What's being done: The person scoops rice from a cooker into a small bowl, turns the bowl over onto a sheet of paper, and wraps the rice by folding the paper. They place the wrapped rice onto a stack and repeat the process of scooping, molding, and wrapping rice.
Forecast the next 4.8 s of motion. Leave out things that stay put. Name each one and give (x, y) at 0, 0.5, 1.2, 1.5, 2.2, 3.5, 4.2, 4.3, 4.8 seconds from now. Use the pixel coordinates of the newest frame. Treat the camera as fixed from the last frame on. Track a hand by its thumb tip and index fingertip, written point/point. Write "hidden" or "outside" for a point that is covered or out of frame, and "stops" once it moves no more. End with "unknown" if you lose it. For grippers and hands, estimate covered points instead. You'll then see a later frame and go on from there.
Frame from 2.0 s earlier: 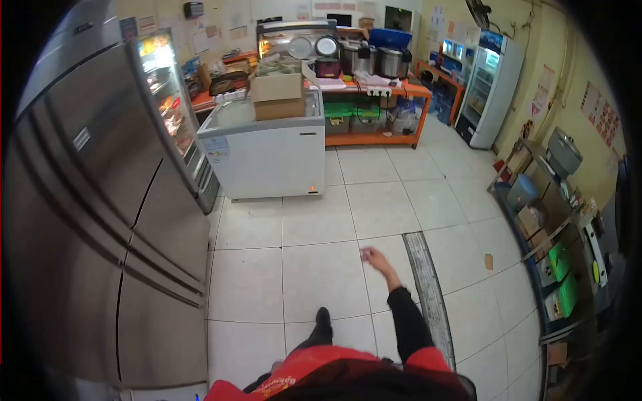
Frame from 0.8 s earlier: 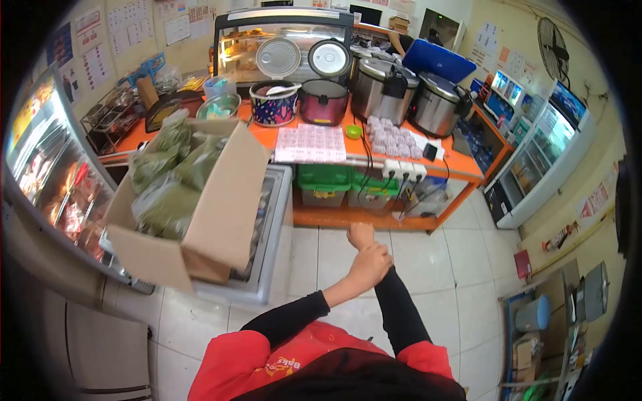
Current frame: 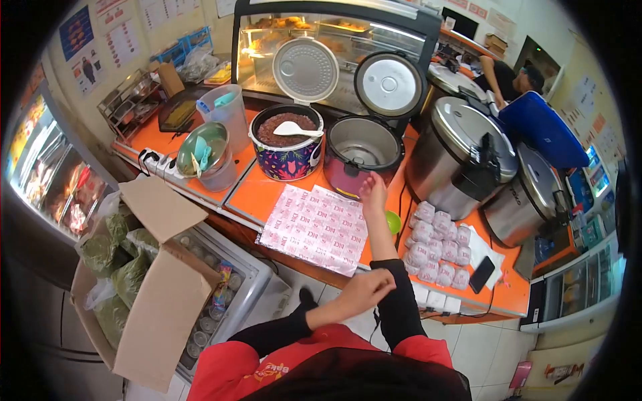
small green bowl: (392, 223) (384, 212) (280, 173) (288, 166) (282, 159) (283, 153) (277, 150) (274, 153) (279, 148)
white rice paddle: (296, 129) (296, 129) (289, 127) (294, 104) (298, 119) (297, 111) (284, 127) (284, 121) (288, 120)
left hand: (390, 285)/(389, 281) (327, 208)/(330, 207) (259, 166)/(281, 163) (269, 155)/(281, 156) (263, 153)/(278, 150) (265, 146)/(279, 145) (258, 146)/(272, 142) (254, 148)/(267, 144) (268, 139)/(273, 141)
right hand: (377, 177)/(373, 175) (378, 225)/(380, 219) (303, 130)/(298, 125) (297, 99)/(299, 100) (304, 117)/(306, 116) (296, 112)/(302, 113) (285, 126)/(286, 127) (289, 120)/(288, 120) (289, 126)/(290, 124)

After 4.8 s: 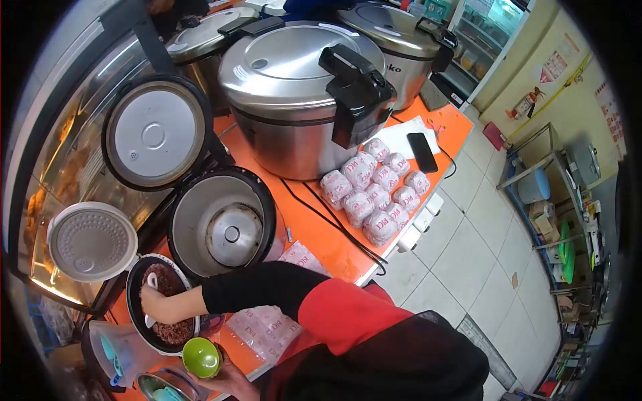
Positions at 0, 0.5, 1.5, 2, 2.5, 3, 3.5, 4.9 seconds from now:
small green bowl: (202, 357) (205, 364) (202, 372) (213, 372) (216, 372) (216, 358) (218, 362) (214, 340)
white rice paddle: (151, 303) (150, 300) (170, 324) (172, 334) (176, 310) (157, 300) (156, 290) (137, 321)
left hand: (190, 372)/(187, 355) (195, 380)/(190, 360) (193, 388)/(187, 365) (204, 388)/(199, 365) (208, 389)/(205, 368) (203, 375)/(199, 352) (206, 380)/(204, 358) (200, 356)/(202, 328)
right hand: (163, 313)/(159, 306) (146, 286)/(146, 282) (170, 311)/(167, 311) (172, 322)/(168, 318) (169, 299)/(166, 297) (158, 290)/(154, 286) (150, 277)/(154, 273) (137, 314)/(137, 310)

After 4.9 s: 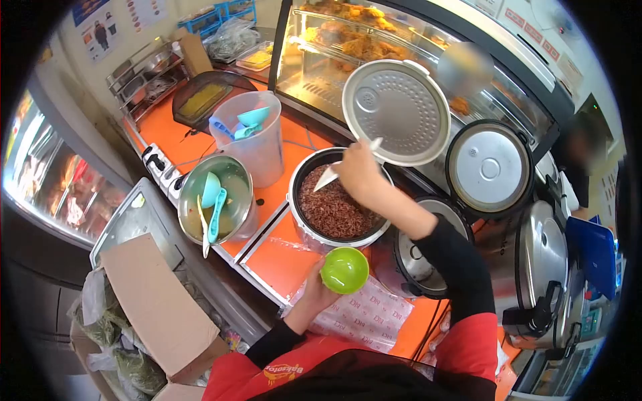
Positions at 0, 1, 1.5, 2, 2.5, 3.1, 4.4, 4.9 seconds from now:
small green bowl: (344, 270) (333, 259) (333, 261) (313, 264) (278, 253) (275, 270) (366, 295) (361, 294)
white rice paddle: (332, 173) (344, 157) (364, 170) (347, 184) (361, 175) (364, 208) (420, 287) (421, 293)
left hand: (321, 257)/(348, 253) (307, 250)/(343, 242) (308, 248)/(343, 242) (280, 258)/(316, 250) (251, 257)/(275, 245) (250, 273)/(271, 259) (356, 277)/(366, 266) (344, 288)/(355, 277)
right hand: (344, 175)/(344, 174) (333, 181)/(339, 178) (370, 173)/(375, 173) (353, 184)/(361, 185) (371, 184)/(372, 181) (376, 208)/(378, 204) (423, 307)/(426, 286) (424, 313)/(427, 294)

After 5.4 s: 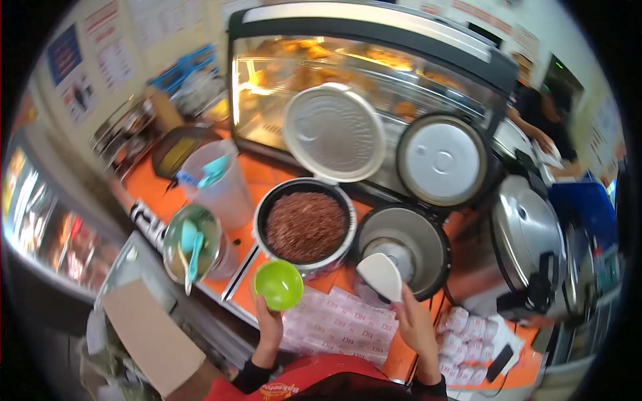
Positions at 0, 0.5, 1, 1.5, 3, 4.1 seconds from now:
small green bowl: (278, 285) (256, 226) (292, 214) (298, 213) (271, 219) (287, 206)
white rice paddle: (384, 279) (316, 220) (325, 221) (309, 224) (297, 204) (296, 207)
left hand: (262, 293)/(264, 275) (262, 228)/(248, 207) (304, 213)/(284, 198) (303, 202)/(291, 197) (251, 207)/(269, 204) (267, 198)/(274, 194)
right hand: (396, 306)/(398, 283) (326, 226)/(328, 225) (329, 237)/(331, 238) (315, 242)/(316, 238) (315, 210)/(326, 205) (305, 233)/(307, 227)

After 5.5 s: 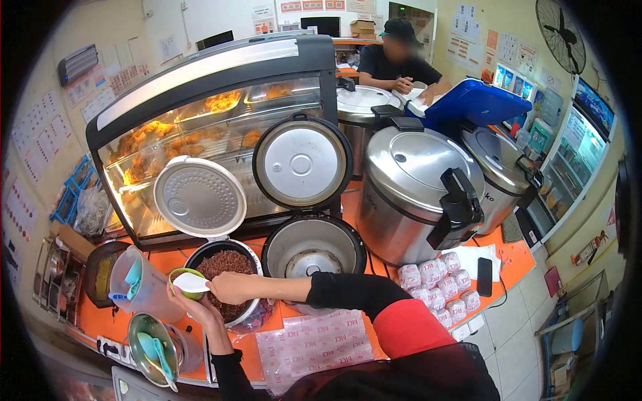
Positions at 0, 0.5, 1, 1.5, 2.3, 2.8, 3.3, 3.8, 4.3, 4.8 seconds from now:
small green bowl: (187, 284) (187, 287) (186, 309) (343, 341) (382, 328) (381, 313) stops
white rice paddle: (196, 285) (196, 282) (228, 257) stops
molded portion of red rice: hidden hidden (171, 316) (325, 346) (332, 364) stops
left hand: (172, 289)/(171, 282) (165, 292)/(174, 279) (175, 331)/(177, 309) (322, 369)/(301, 351) (325, 383)/(320, 378) (322, 376)/(319, 372) (326, 388)/(320, 380) (321, 384)/(317, 374) (298, 353)/(292, 351) (302, 360)/(288, 359)
right hand: (207, 285)/(224, 293) (210, 285)/(221, 283) (215, 321)/(195, 284) (343, 338)/(334, 332) (371, 334)/(390, 321) (356, 381)/(355, 373) (353, 371)/(354, 367) (367, 372)/(364, 366) (358, 340)/(358, 334) (357, 344)/(355, 338)

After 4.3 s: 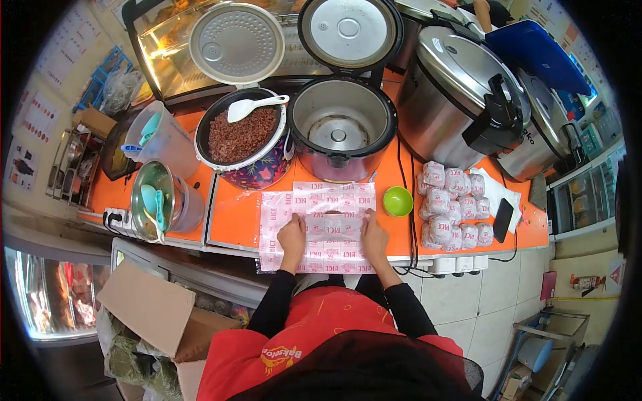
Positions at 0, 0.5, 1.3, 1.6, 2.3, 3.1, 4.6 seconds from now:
pink printed wrapping paper sheet: (333, 216) (334, 216) (332, 216) (332, 217) (331, 229) (333, 226) (452, 208)
left hand: (301, 221)/(295, 218) (303, 232)/(289, 228) (313, 239)/(308, 227) (335, 254)/(339, 236) (311, 240)/(315, 233) (316, 224)/(318, 203) (441, 212)/(440, 199)
right hand: (367, 222)/(368, 216) (364, 228)/(364, 220) (347, 205)/(343, 198) (348, 222)/(342, 215) (353, 245)/(350, 239) (354, 225)/(347, 207) (459, 206)/(469, 204)

